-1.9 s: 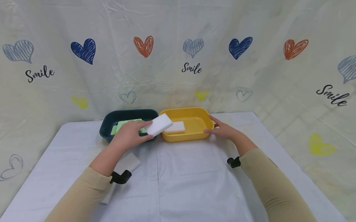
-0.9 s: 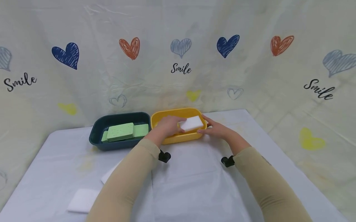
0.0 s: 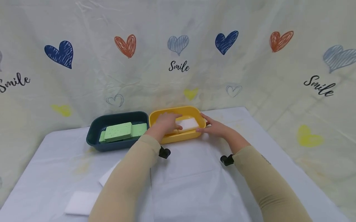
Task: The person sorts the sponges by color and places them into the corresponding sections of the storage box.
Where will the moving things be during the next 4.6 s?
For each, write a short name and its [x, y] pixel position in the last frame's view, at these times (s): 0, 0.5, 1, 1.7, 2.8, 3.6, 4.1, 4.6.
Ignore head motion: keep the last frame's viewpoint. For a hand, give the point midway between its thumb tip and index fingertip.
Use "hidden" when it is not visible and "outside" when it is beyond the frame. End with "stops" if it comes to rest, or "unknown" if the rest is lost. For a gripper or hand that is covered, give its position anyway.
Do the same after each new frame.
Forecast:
white sponge: [109, 175] [109, 175] [109, 175] [109, 175] [112, 176] [112, 175] [112, 167] [129, 151]
left hand: [187, 123] [182, 121] [167, 124] [131, 147] [112, 182] [114, 182] [112, 174] [128, 156]

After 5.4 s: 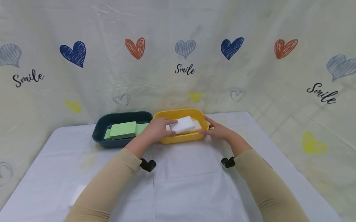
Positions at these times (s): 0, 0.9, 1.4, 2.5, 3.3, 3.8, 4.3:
white sponge: [182, 125] [194, 126] stops
white sponge: [78, 195] [78, 195] [78, 195] [78, 195] [78, 195] [91, 197] [87, 198]
left hand: [181, 129] [194, 128] [191, 126] [152, 143] [101, 184] [90, 197] [86, 198]

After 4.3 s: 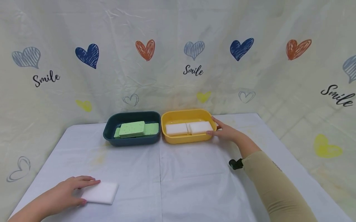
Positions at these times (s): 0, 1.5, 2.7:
white sponge: [100, 192] [158, 138] [178, 127]
left hand: [97, 194] [155, 142] [178, 130]

